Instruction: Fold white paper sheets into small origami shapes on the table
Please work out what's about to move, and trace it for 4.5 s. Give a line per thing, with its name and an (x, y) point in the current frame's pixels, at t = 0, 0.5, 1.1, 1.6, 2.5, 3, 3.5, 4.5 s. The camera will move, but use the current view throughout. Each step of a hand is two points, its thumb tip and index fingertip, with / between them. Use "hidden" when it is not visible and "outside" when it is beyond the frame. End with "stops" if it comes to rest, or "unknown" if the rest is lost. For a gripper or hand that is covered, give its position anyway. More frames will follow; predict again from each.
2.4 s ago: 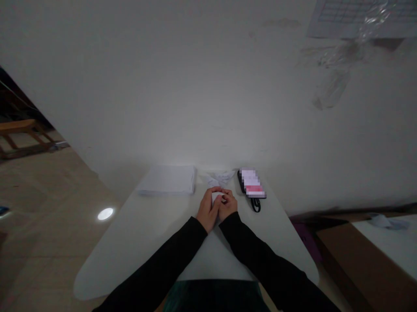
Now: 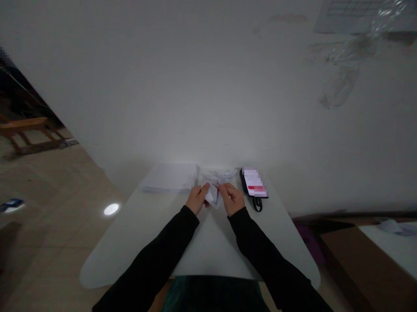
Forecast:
white folded origami shape: (212, 194) (215, 198) (216, 200) (218, 203) (215, 201) stops
left hand: (211, 185)/(213, 196) (216, 189)/(214, 192) (217, 190)/(218, 189) (217, 195)/(219, 191) (216, 190)/(214, 191) (215, 188)/(212, 190) (213, 189)/(209, 193) (216, 189)/(214, 191)

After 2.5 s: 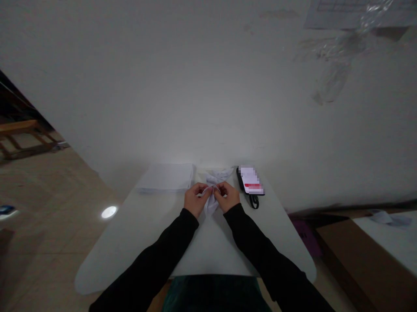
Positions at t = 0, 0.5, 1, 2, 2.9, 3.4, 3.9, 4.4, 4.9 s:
white folded origami shape: (211, 200) (211, 197) (210, 197) (212, 199) (214, 203) (212, 202) (214, 201) (214, 198) (203, 188)
left hand: (212, 189)/(210, 190) (211, 188)/(208, 189) (210, 189)/(205, 193) (212, 189)/(210, 191) (212, 195)/(213, 195) (213, 194)/(215, 192) (213, 193)/(215, 190) (213, 190)/(213, 188) (198, 185)/(194, 177)

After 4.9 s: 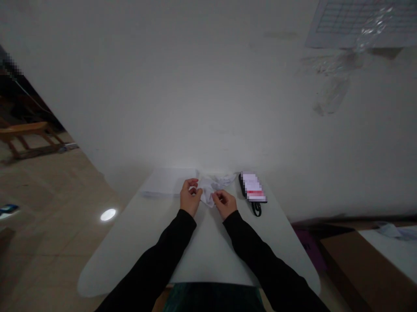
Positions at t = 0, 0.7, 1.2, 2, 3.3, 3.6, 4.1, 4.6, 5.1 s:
white folded origami shape: (207, 192) (205, 198) (207, 197) (207, 185) (203, 176) stops
white folded origami shape: (217, 184) (216, 188) (216, 186) (217, 181) (216, 174) (214, 173) stops
left hand: (202, 189)/(198, 182) (210, 212)/(202, 204) (209, 210)/(205, 209) (215, 197)/(212, 196) (219, 188)/(222, 182) (220, 187)/(223, 179) (188, 194)/(184, 181) (189, 191)/(184, 185) (174, 182)/(176, 179)
right hand: (214, 195)/(214, 198) (228, 195)/(220, 187) (219, 201)/(215, 194) (233, 176)/(232, 181) (236, 182)/(235, 182) (231, 183)/(231, 180) (209, 203)/(207, 205) stops

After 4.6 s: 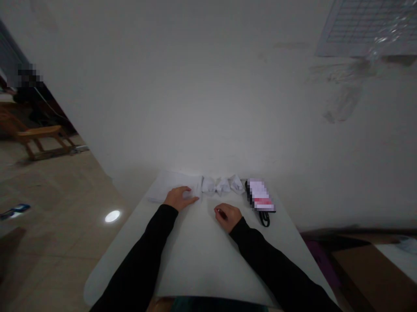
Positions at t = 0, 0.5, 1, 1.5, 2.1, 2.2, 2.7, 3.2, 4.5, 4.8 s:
white paper sheet: (177, 184) (180, 187) (202, 202) (219, 207) (216, 208) (216, 209) (215, 216) (225, 206) (219, 209) (218, 209)
left hand: (195, 197)/(190, 190) (180, 188)/(182, 185) (192, 183)/(192, 184) (211, 203)/(208, 202) (196, 193)/(203, 196) (198, 193)/(203, 199) (214, 203)/(211, 206) (215, 198)/(214, 201) (209, 193)/(208, 201) (208, 192)/(204, 202)
right hand: (217, 211)/(215, 213) (217, 212)/(215, 213) (227, 199)/(220, 203) (229, 198)/(227, 195) (231, 200)/(230, 201) (232, 201)/(230, 202) (231, 199)/(229, 197) (232, 196)/(236, 193) (224, 204)/(221, 204) (223, 205)/(221, 207)

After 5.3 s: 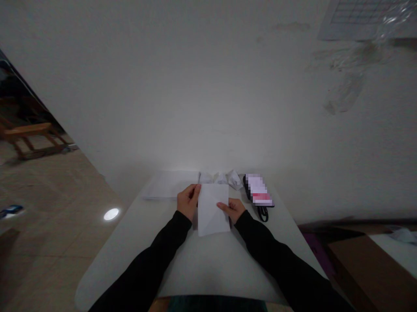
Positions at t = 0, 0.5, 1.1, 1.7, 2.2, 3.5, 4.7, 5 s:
white paper sheet: (214, 209) (221, 199) (224, 195) (222, 186) (222, 186) (221, 193) (221, 193) (217, 200)
left hand: (200, 188)/(204, 191) (214, 197)/(213, 207) (211, 196)/(210, 194) (206, 191)/(207, 193) (214, 198)/(212, 200) (215, 197)/(216, 201) (216, 198)/(215, 204) (214, 198)/(207, 218)
right hand: (218, 204)/(218, 208) (225, 196)/(223, 198) (230, 192)/(227, 191) (229, 197)/(229, 201) (230, 196)/(230, 197) (219, 203)/(221, 210) (228, 196)/(230, 219) (223, 201)/(224, 223)

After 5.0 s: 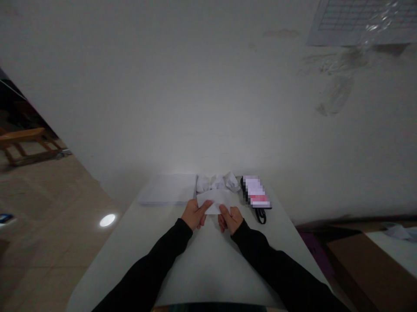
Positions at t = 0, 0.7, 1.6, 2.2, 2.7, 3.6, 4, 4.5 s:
white paper sheet: (214, 203) (213, 209) (212, 252) (207, 257) (206, 260) (203, 264) (201, 259) (199, 258)
left hand: (211, 201)/(205, 222) (206, 218)/(201, 203) (210, 269)/(211, 247) (198, 279)/(201, 276) (203, 288)/(207, 278) (202, 294)/(200, 296) (196, 282)/(198, 276) (192, 289)/(206, 271)
right hand: (221, 205)/(222, 226) (221, 211)/(218, 232) (218, 247)/(215, 251) (230, 274)/(226, 273) (231, 288)/(225, 282) (226, 293)/(223, 286) (220, 265)/(222, 272) (217, 261)/(223, 270)

